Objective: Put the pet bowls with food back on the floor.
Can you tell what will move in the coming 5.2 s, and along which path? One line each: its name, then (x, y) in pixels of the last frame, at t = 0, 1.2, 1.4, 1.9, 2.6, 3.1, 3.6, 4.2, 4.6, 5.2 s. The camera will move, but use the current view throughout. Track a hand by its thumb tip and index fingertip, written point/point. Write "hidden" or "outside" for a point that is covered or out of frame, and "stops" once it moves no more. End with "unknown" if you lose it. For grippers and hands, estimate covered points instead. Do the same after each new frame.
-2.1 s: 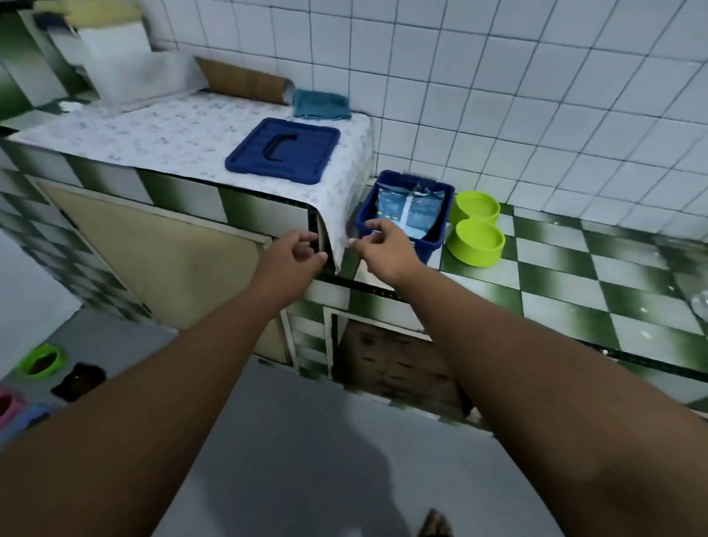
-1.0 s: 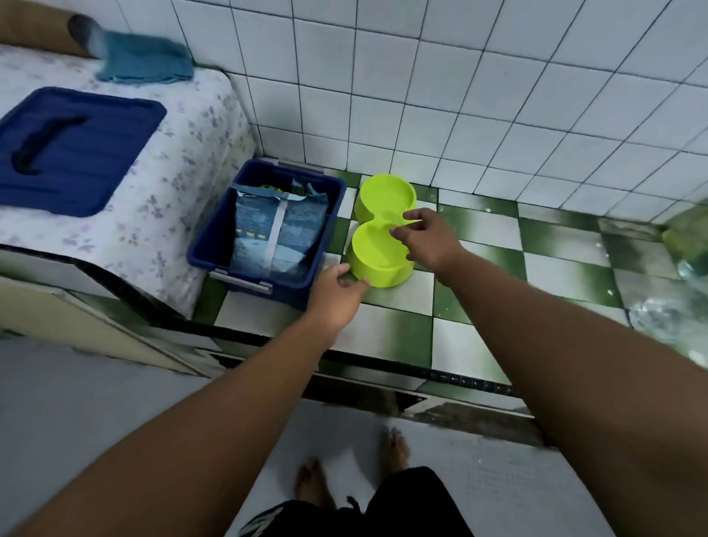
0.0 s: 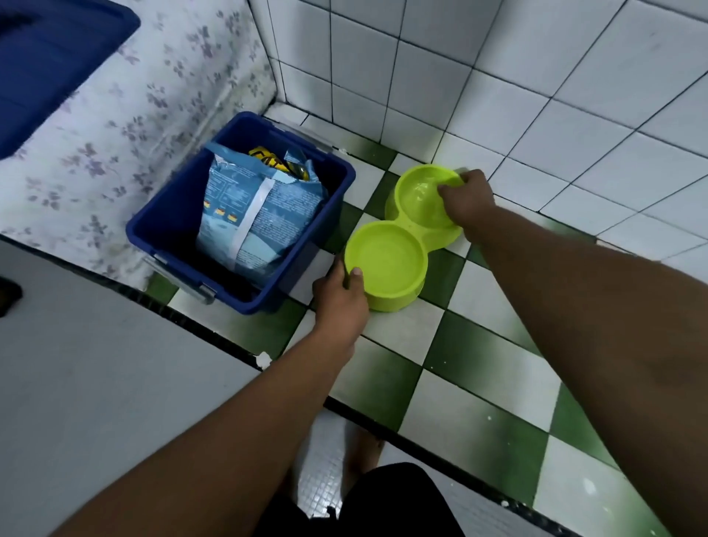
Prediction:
lime green double pet bowl: (406, 233) (385, 368) (354, 407) (163, 472) outside outside outside outside outside outside
left hand: (360, 267)/(355, 252) (282, 325)/(298, 308) (242, 364)/(257, 356) (8, 451)/(51, 426) outside outside outside outside outside outside
right hand: (442, 184)/(458, 175) (491, 378)/(500, 392) (467, 424)/(476, 437) (259, 494)/(277, 451) outside outside outside outside outside outside

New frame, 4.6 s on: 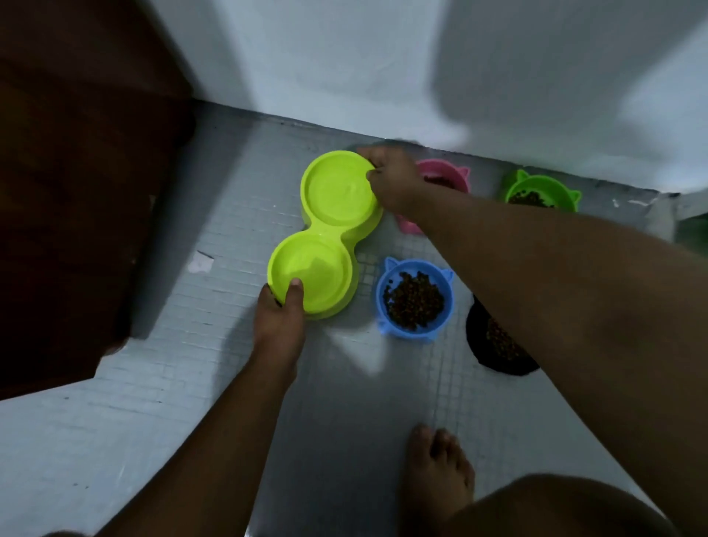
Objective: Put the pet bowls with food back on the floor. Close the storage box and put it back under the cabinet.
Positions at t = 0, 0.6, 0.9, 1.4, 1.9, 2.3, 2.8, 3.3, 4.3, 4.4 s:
lime green double pet bowl: (327, 233) (313, 230) (321, 225) stops
left hand: (297, 275)/(292, 281) (304, 267)/(297, 282) (292, 260)/(252, 267) (310, 290)/(229, 174) unknown
right hand: (373, 185)/(355, 167) (351, 187)/(335, 164) (364, 157)/(357, 127) (707, 93)/(672, 19) unknown

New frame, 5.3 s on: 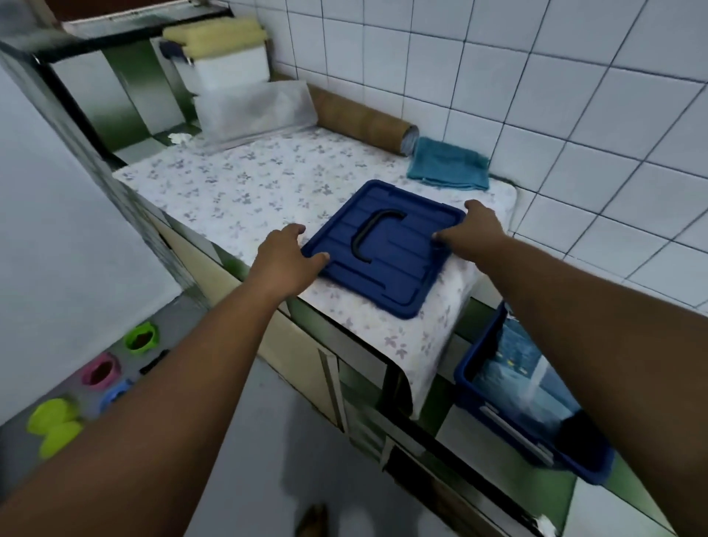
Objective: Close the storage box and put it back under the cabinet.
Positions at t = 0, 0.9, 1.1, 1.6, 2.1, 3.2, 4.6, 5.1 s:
blue lid with black handle: (385, 246) (525, 313) (546, 361) (547, 367) (546, 366) (549, 361) stops
left hand: (332, 252)/(301, 223) (491, 327)/(471, 280) (516, 372)/(485, 312) (523, 378)/(490, 327) (517, 379)/(492, 331) (495, 417)/(501, 375) (495, 409)/(493, 403) (494, 408)/(496, 410)
right hand: (432, 237)/(462, 213) (598, 288)/(621, 274) (613, 340)/(634, 327) (608, 345)/(623, 329) (602, 338)/(619, 326) (584, 335)/(603, 306) (592, 330)/(625, 339) (629, 351)/(628, 338)

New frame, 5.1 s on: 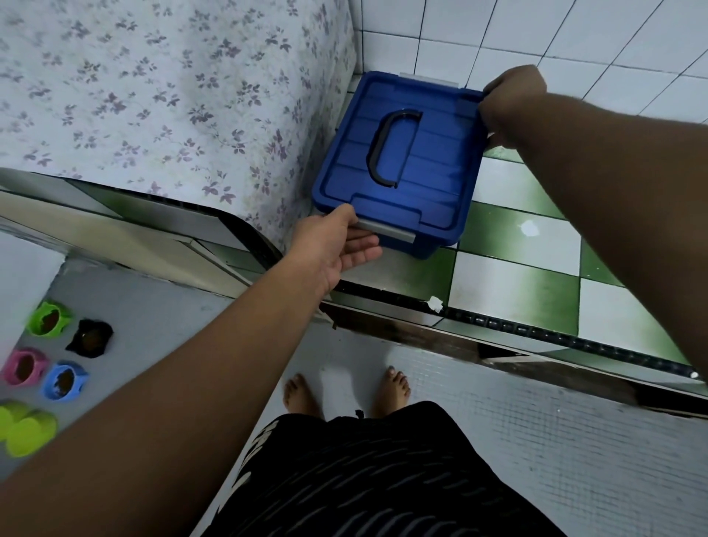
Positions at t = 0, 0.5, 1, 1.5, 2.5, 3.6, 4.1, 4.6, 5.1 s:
blue lid with black handle: (403, 155) (401, 162) (406, 130) (411, 135) (399, 114) (392, 71) (411, 93) (326, 361) outside
blue storage box: (400, 180) (400, 180) (400, 180) (403, 177) (400, 170) (402, 141) (412, 145) (343, 361) outside
left hand: (357, 222)/(363, 224) (353, 220)/(343, 217) (357, 218)/(355, 218) (360, 214)/(340, 215) (358, 226)/(348, 215) (389, 214)/(386, 219) (365, 201)/(332, 197) (390, 254)/(349, 188) (346, 449)/(318, 359)
right hand: (478, 118)/(478, 106) (485, 129)/(487, 115) (487, 113)/(495, 107) (483, 116)/(484, 109) (467, 95)/(475, 89) (443, 88)/(442, 86) (455, 98)/(456, 92) (469, 247)/(521, 203) (400, 487)/(479, 410)

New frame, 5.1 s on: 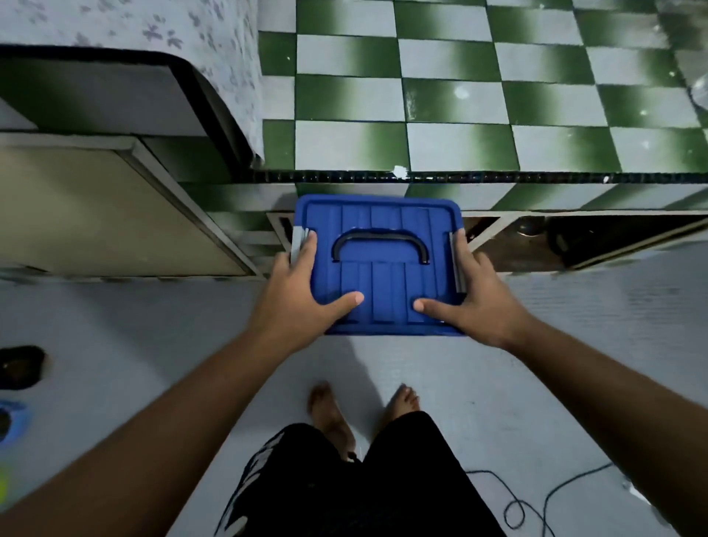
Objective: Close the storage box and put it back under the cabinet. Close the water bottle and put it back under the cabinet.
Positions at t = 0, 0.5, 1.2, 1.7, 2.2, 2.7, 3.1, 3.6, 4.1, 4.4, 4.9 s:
blue lid with black handle: (379, 264) (368, 256) (347, 224) (373, 234) stops
blue storage box: (379, 277) (368, 265) (348, 232) (370, 242) stops
clear water bottle with green label: (701, 91) (701, 91) (701, 91) (701, 91) (701, 91) (701, 91) (701, 91) (701, 91) outside outside (665, 173)
left hand: (360, 293)/(309, 230) (360, 272)/(332, 245) (342, 237)/(324, 212) (373, 257)/(354, 229) (438, 237)/(424, 198) (604, 173)/(589, 130) outside outside outside outside (693, 212)/(636, 163)
right hand: (417, 303)/(464, 226) (382, 275)/(407, 240) (358, 237)/(377, 211) (381, 250)/(398, 226) (449, 225)/(473, 198) (655, 153)/(685, 139) outside outside outside outside outside

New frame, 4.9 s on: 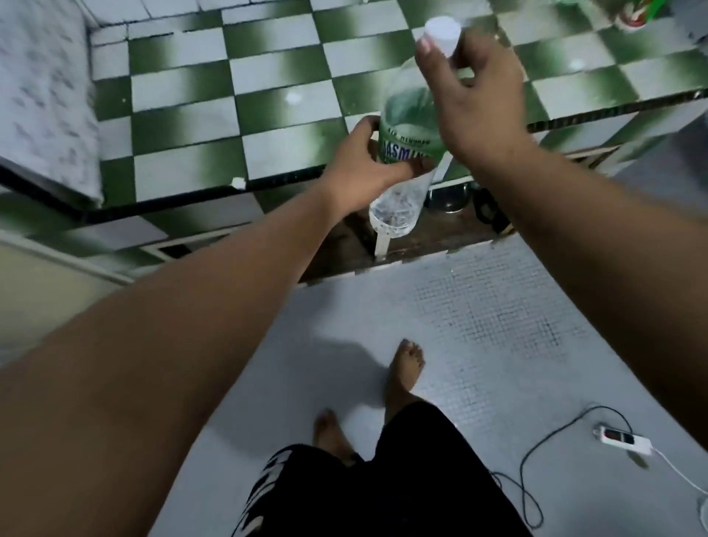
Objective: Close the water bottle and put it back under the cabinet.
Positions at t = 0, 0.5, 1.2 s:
clear water bottle with green label: (412, 135) (344, 272) (334, 223)
left hand: (434, 166)/(399, 130) (356, 294)/(345, 271) (345, 238)/(328, 225)
right hand: (424, 35)/(432, 70) (338, 252)/(342, 250) (327, 215)/(332, 211)

